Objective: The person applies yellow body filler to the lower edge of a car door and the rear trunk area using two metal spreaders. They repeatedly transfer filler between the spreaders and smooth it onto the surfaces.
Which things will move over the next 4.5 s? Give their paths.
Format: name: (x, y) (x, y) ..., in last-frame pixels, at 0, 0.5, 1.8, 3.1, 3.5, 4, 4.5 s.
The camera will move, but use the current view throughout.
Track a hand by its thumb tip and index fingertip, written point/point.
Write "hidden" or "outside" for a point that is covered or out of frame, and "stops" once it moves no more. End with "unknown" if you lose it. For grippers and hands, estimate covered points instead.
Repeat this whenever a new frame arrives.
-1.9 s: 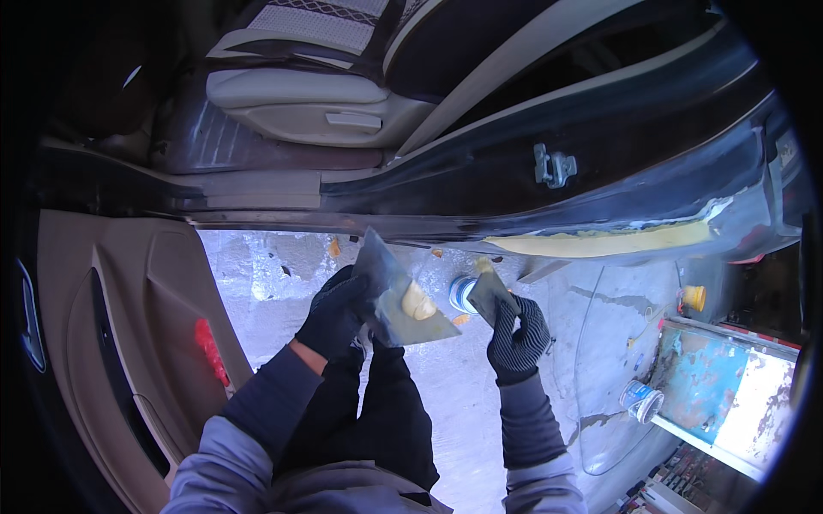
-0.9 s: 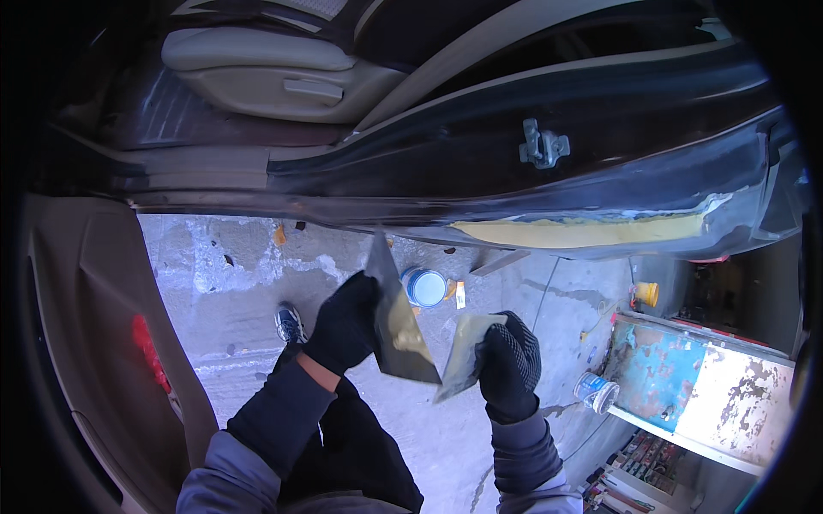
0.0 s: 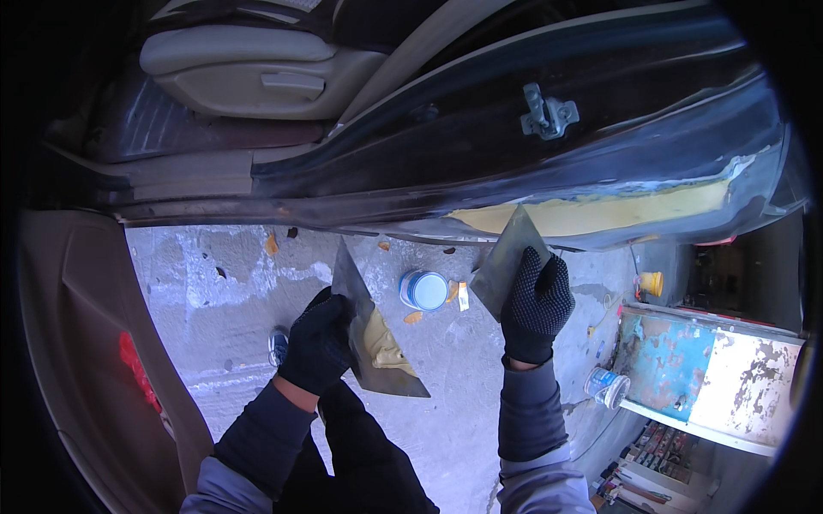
large metal spreader: (370, 332) (368, 336) (349, 288) (366, 329) stops
small metal spreader: (509, 262) (488, 259) (412, 331) (442, 270) stops
left hand: (329, 302)/(346, 290) (322, 307)/(339, 294) (299, 268)/(313, 258) (325, 294)/(335, 285) (328, 296)/(337, 288) stops
right hand: (530, 252)/(530, 261) (512, 251)/(511, 256) (420, 352)/(415, 331) (462, 262)/(466, 271) (470, 258)/(466, 265) (457, 256)/(459, 265) (462, 260)/(463, 268)

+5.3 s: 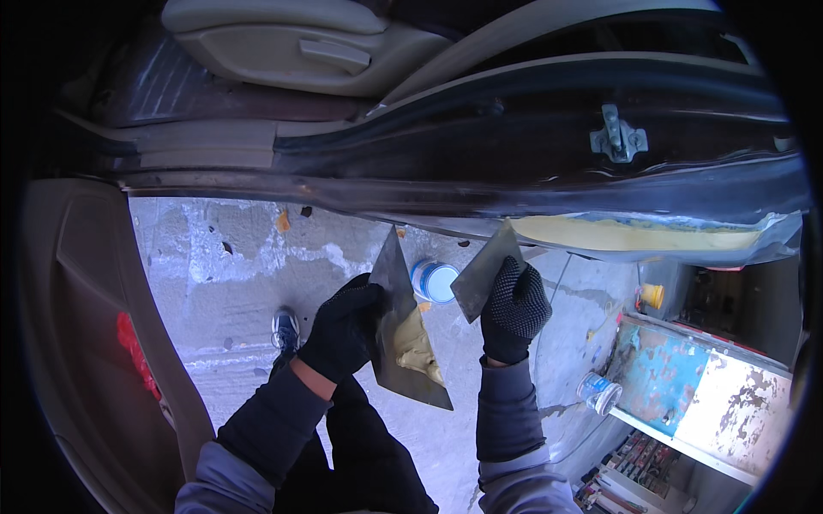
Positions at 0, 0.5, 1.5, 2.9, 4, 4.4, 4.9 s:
large metal spreader: (405, 328) (401, 328) (400, 327) (366, 294) (502, 385) (474, 387) (480, 432)
small metal spreader: (486, 270) (479, 267) (492, 265) (461, 399) (641, 482) (557, 507) (538, 472)
left hand: (363, 290)/(377, 282) (363, 294)/(375, 284) (360, 295)/(372, 283) (325, 252)/(350, 233) (466, 335)/(491, 329) (446, 339)/(476, 312) (483, 411)/(507, 406)
right hand: (514, 261)/(511, 266) (503, 261)/(501, 265) (506, 259)/(504, 263) (494, 431)/(488, 402) (632, 501)/(643, 473) outside (542, 452)/(558, 429)

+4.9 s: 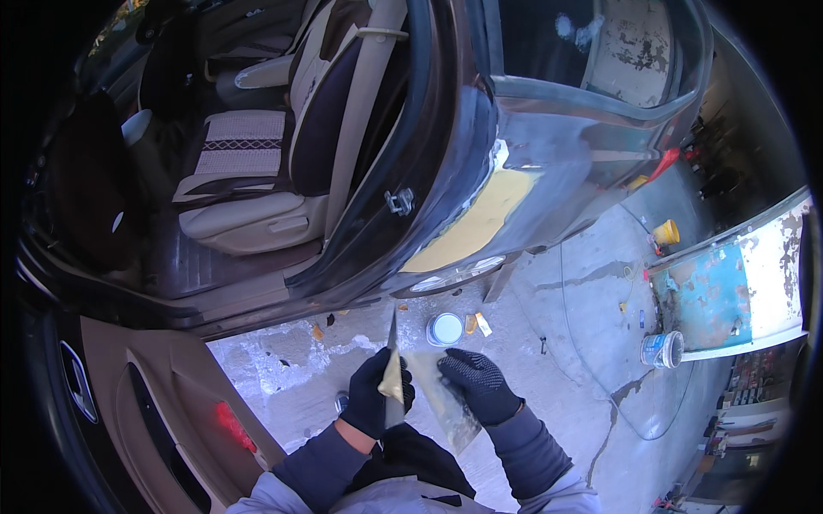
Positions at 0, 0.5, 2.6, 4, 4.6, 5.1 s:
large metal spreader: (392, 373) (382, 377) (354, 263) (359, 266) (356, 267) (347, 255)
small metal spreader: (444, 393) (464, 363) (470, 279) (495, 236) (479, 252) (391, 293)
left hand: (386, 360)/(403, 356) (352, 353)/(362, 352) (314, 255)/(325, 249) (323, 257)/(333, 251) (321, 259)/(331, 254) (310, 246)/(327, 238)
right hand: (442, 380)/(434, 359) (488, 361)/(479, 363) (494, 271)/(491, 275) (507, 234)/(509, 235) (491, 241)/(494, 246) (415, 298)/(411, 291)

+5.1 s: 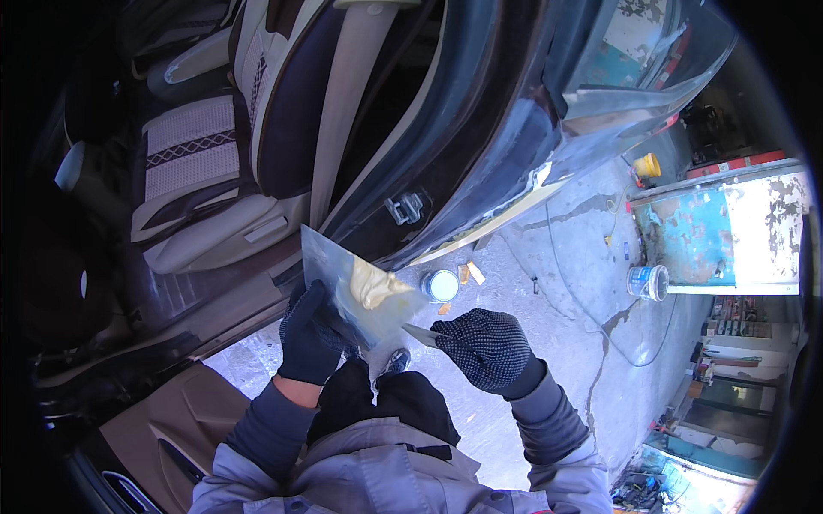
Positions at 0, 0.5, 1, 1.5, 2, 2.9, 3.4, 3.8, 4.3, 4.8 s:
large metal spreader: (358, 288) (370, 268) (479, 309) (542, 304) (565, 328) (551, 297) (443, 310) (406, 330) (403, 325) (419, 319)
small metal spreader: (423, 335) (461, 309) (532, 317) (601, 333) (590, 319) (600, 313) (589, 261) (577, 189) (549, 172) (577, 174)
left hand: (314, 291)/(327, 270) (326, 287)/(331, 272) (452, 350)/(455, 335) (507, 303)/(502, 286) (533, 353)/(554, 334) (520, 331)/(520, 317) (414, 342)/(408, 324) (373, 357)/(371, 339) (376, 354)/(373, 339) (391, 345)/(387, 329)
right hand: (450, 338)/(443, 328) (496, 295)/(485, 294) (568, 304)/(556, 302) (614, 345)/(612, 332) (619, 299)/(612, 291) (624, 303)/(621, 289) (615, 244)/(599, 231) (573, 210)/(567, 186) (539, 197)/(525, 173) (568, 198)/(557, 177)

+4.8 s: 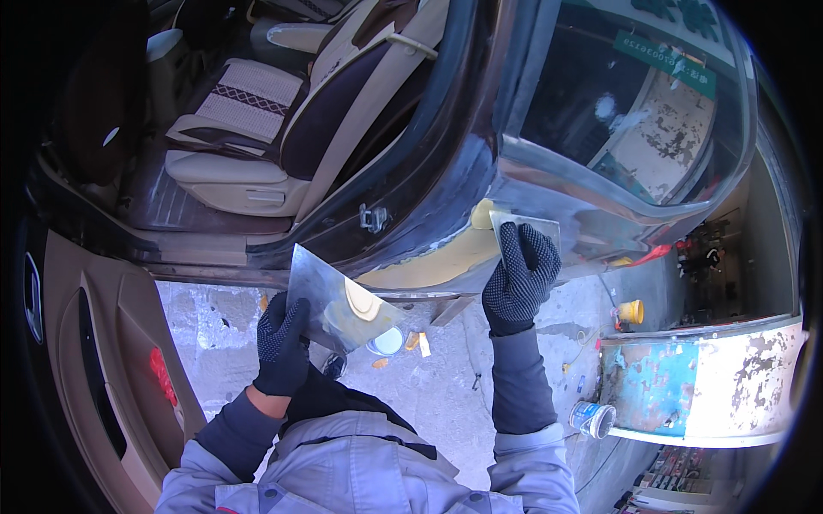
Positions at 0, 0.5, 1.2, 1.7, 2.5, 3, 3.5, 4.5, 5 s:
large metal spreader: (338, 302) (333, 301) (337, 301) (396, 308) (422, 354) (420, 308) (445, 334) (427, 333) (428, 330)
small metal spreader: (525, 235) (512, 222) (513, 239) (500, 302) (461, 357) (493, 347) (542, 295) (517, 228) (507, 220)
left hand: (304, 307)/(309, 298) (300, 308)/(306, 298) (302, 302)/(310, 295) (354, 304)/(365, 290) (396, 318)/(418, 300) (381, 305)/(383, 289) (419, 347)/(420, 332) (386, 340)/(391, 319) (389, 337)/(394, 318)
right hand: (512, 258)/(504, 229) (494, 246)/(485, 215) (500, 262)/(488, 229) (510, 318)/(513, 285) (461, 322)/(452, 304) (505, 361)/(499, 340) (555, 311)/(557, 296) (530, 225)/(529, 215) (521, 218)/(518, 209)

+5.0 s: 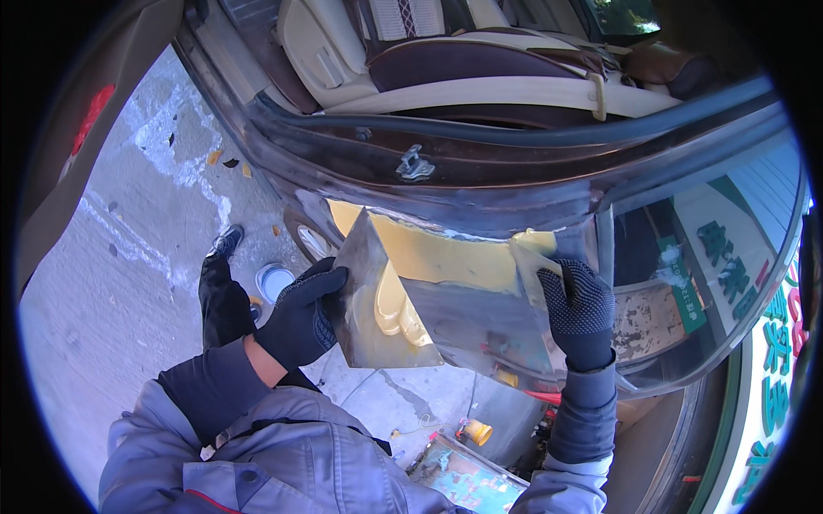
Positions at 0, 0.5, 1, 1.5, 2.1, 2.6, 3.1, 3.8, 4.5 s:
large metal spreader: (381, 302) (379, 299) (379, 299) (380, 298) (378, 300) (375, 302) (445, 403) (389, 270) (357, 250)
small metal spreader: (535, 269) (534, 268) (536, 265) (545, 263) (558, 260) (571, 256) (500, 364) (473, 356) (548, 288)
left hand: (336, 275)/(356, 262) (336, 273)/(354, 260) (336, 273)/(354, 260) (337, 272)/(355, 261) (335, 274)/(353, 261) (329, 275)/(348, 260) (431, 347)/(446, 329) (381, 215)/(412, 206) (352, 186)/(366, 197)
right hand: (549, 276)/(551, 267) (547, 273)/(551, 265) (553, 271)/(555, 262) (561, 267)/(566, 258) (577, 265)/(584, 258) (582, 270)/(587, 262) (494, 345)/(500, 327) (492, 347)/(486, 339) (555, 301)/(557, 305)

